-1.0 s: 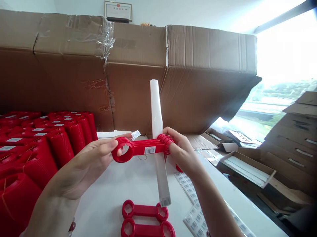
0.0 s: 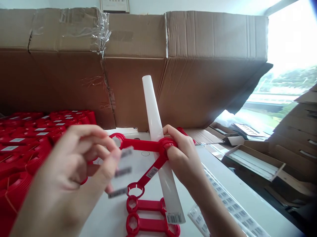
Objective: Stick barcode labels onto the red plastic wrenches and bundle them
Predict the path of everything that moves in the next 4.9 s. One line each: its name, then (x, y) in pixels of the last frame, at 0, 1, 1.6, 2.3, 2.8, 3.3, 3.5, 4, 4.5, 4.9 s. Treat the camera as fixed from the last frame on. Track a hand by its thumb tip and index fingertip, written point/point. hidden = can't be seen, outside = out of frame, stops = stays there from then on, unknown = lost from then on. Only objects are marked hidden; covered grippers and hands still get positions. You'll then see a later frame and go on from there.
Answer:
bunch of red plastic wrenches: (148, 157) (149, 163) (149, 162) (151, 162) (151, 163) (151, 164) (152, 162) (152, 157) (168, 143) (177, 139)
white label backing strip: (160, 151) (160, 155) (161, 156) (161, 156) (162, 155) (161, 153) (160, 149) (162, 145) (179, 131) (190, 126)
barcode label: hidden (140, 152) (139, 152) (142, 152) (142, 153) (143, 153) (144, 150) (143, 147) (162, 134) (172, 129)
barcode label: hidden (127, 184) (127, 186) (131, 184) (133, 182) (135, 180) (131, 173) (131, 162) (131, 152) (128, 153)
barcode label: (174, 218) (173, 232) (174, 232) (172, 231) (171, 231) (167, 229) (164, 220) (166, 217) (178, 197) (185, 191)
right hand: (168, 146)/(166, 147) (168, 150)/(165, 153) (169, 150)/(165, 152) (168, 149)/(166, 152) (170, 151)/(168, 154) (169, 151)/(167, 153) (168, 149)/(167, 151) (169, 146)/(164, 147) (186, 138)/(183, 136) (197, 135)/(192, 132)

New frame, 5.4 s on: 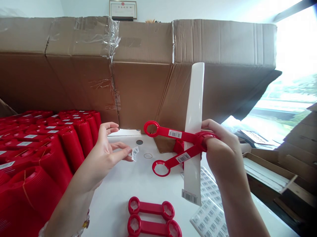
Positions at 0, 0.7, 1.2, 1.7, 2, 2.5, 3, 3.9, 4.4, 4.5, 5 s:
bunch of red plastic wrenches: (180, 145) (179, 145) (178, 145) (172, 147) (172, 147) (173, 147) (173, 147) (172, 147) (172, 147) (172, 147) (170, 154)
white label backing strip: (193, 132) (191, 133) (189, 133) (183, 136) (183, 136) (184, 136) (183, 136) (183, 136) (183, 135) (183, 135) (181, 144)
barcode label: (175, 134) (174, 135) (172, 135) (166, 138) (167, 138) (168, 138) (167, 137) (166, 138) (166, 137) (167, 138) (165, 144)
barcode label: hidden hidden hidden hidden hidden hidden hidden (126, 144) (132, 149) (132, 150) hidden
barcode label: (134, 155) hidden hidden (127, 143) (128, 141) (130, 147) (129, 149) (128, 159) (129, 168) (128, 171) hidden
barcode label: (189, 196) (190, 197) (187, 195) (183, 193) (184, 192) (184, 192) (183, 191) (183, 193) (183, 192) (183, 192) (189, 212)
left hand: (132, 144)/(118, 127) (131, 137)/(115, 128) (131, 136)/(114, 127) (129, 134)/(115, 125) (133, 139)/(115, 126) (129, 139)/(116, 129) (130, 143)/(117, 128) (127, 139)/(116, 128) (131, 142)/(120, 130) (132, 142)/(120, 130) (139, 136)/(137, 136)
right hand: (199, 139)/(198, 137) (197, 139)/(195, 138) (196, 138)/(196, 138) (189, 140)/(185, 139) (191, 140)/(186, 139) (191, 139)/(186, 139) (192, 139)/(186, 139) (190, 139)/(185, 138) (192, 141)/(186, 139) (192, 141)/(186, 139) (186, 143)/(184, 141)

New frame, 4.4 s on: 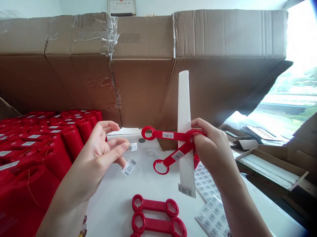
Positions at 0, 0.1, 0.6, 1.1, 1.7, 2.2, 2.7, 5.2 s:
bunch of red plastic wrenches: (174, 145) (174, 145) (171, 151) (160, 156) (163, 154) (161, 157) (164, 154) (167, 156)
white label backing strip: (185, 132) (185, 132) (182, 141) (172, 136) (175, 131) (173, 136) (178, 135) (177, 146)
barcode label: (168, 135) (168, 135) (166, 141) (154, 146) (159, 146) (164, 160) (173, 164) hidden
barcode label: (132, 147) (132, 148) hidden hidden hidden hidden hidden (144, 156)
barcode label: (129, 167) (128, 169) hidden hidden hidden hidden hidden (147, 176)
barcode label: (185, 190) (185, 190) (191, 209) (174, 212) (176, 201) (180, 206) (181, 204) (186, 210)
left hand: (131, 140)/(120, 129) (131, 140)/(120, 128) (139, 134)/(138, 134) (149, 138)/(134, 133) (135, 132)/(146, 137) (135, 155)/(137, 148) (147, 163)/(144, 154) (137, 168)/(127, 139)
right hand: (194, 138)/(188, 136) (194, 138)/(188, 136) (188, 140)/(186, 138) (178, 143)/(178, 145) (181, 139)/(179, 138) (177, 138)/(178, 137) (185, 139)/(184, 139) (185, 144)/(183, 143)

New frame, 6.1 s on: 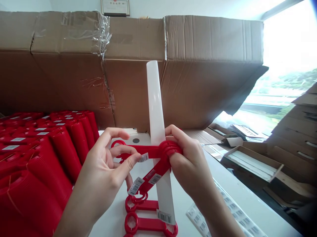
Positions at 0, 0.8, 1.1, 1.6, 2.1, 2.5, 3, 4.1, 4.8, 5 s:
bunch of red plastic wrenches: (151, 164) (151, 163) (150, 164) (153, 165) (154, 161) (149, 161) (151, 155) (150, 159) (147, 158) (151, 154)
white label backing strip: (158, 142) (159, 142) (159, 141) (162, 134) (164, 135) (161, 134) (161, 138) (161, 136) (158, 129) (162, 125)
barcode label: (143, 157) (142, 155) (142, 155) (145, 154) (144, 150) (143, 150) (144, 143) (144, 149) hidden hidden
barcode label: (136, 186) (138, 179) (139, 179) (136, 175) hidden hidden hidden hidden hidden hidden
barcode label: (164, 217) (161, 215) (161, 216) (157, 214) (154, 213) (148, 213) (157, 196) (151, 201) (155, 198) (156, 188)
left hand: (143, 150)/(127, 137) (141, 146)/(129, 138) (141, 149)/(129, 139) (144, 145)/(129, 140) (147, 142)/(128, 135) (140, 138)/(128, 136) (116, 129)/(119, 133) (137, 141)/(126, 133) (115, 139)/(116, 126) (112, 128)/(109, 123)
right hand: (169, 149)/(165, 150) (171, 150)/(165, 151) (169, 150)/(165, 150) (169, 155)/(169, 154) (172, 151)/(171, 150) (166, 149)/(166, 150) (159, 134)/(161, 134) (167, 144)/(162, 138) (161, 141)/(159, 137) (168, 141)/(165, 135)

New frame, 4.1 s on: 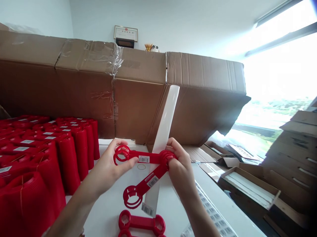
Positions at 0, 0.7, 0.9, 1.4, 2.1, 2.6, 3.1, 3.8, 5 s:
bunch of red plastic wrenches: (149, 169) (147, 168) (149, 165) (150, 168) (146, 183) (145, 187) (146, 189) (146, 187) (143, 170)
white label backing strip: (159, 149) (157, 143) (161, 139) (161, 139) (149, 143) (147, 156) (146, 162) (148, 158) (158, 140)
barcode label: hidden hidden hidden (133, 167) (134, 172) (133, 173) (134, 173) (135, 170) (138, 157)
barcode label: (148, 209) (151, 207) (152, 198) (154, 202) (149, 223) (149, 235) outside outside (135, 206)
left hand: (139, 152)/(129, 143) (121, 148)/(121, 137) (118, 138)/(114, 133) (132, 161)/(128, 144) (138, 164)/(135, 151) (138, 164)/(136, 151) (136, 165)/(137, 151) (136, 163)/(140, 144) (145, 152)/(127, 151)
right hand: (164, 157)/(160, 151) (159, 154)/(158, 150) (166, 154)/(163, 149) (166, 157)/(163, 153) (158, 167)/(153, 164) (156, 167)/(151, 164) (155, 167)/(149, 164) (155, 167)/(149, 163) (159, 163)/(156, 156)

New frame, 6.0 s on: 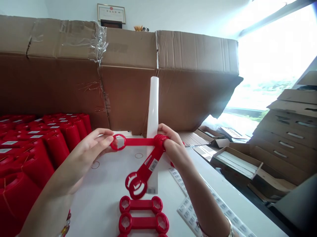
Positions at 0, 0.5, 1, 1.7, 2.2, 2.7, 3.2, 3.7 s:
bunch of red plastic wrenches: (146, 156) (161, 136) (155, 145) (147, 166) (147, 167) (146, 160) (139, 159) (149, 158)
white label backing strip: (152, 134) (176, 123) (167, 122) (155, 142) (154, 143) (155, 136) (149, 135) (157, 121)
barcode label: (153, 165) (163, 146) (157, 154) (150, 178) (149, 180) (147, 171) (141, 170) (157, 168)
barcode label: (152, 190) (157, 171) (150, 163) (139, 149) (138, 149) (140, 144) (134, 144) (144, 152)
left hand: (116, 134)/(113, 135) (151, 173)/(152, 175) unknown
right hand: (158, 142)/(155, 136) (178, 135)/(180, 131) (173, 139)/(169, 135) (161, 148)/(159, 146) (162, 150)/(161, 149) (161, 147)/(158, 145) (156, 147)/(153, 145) (160, 141)/(157, 135)

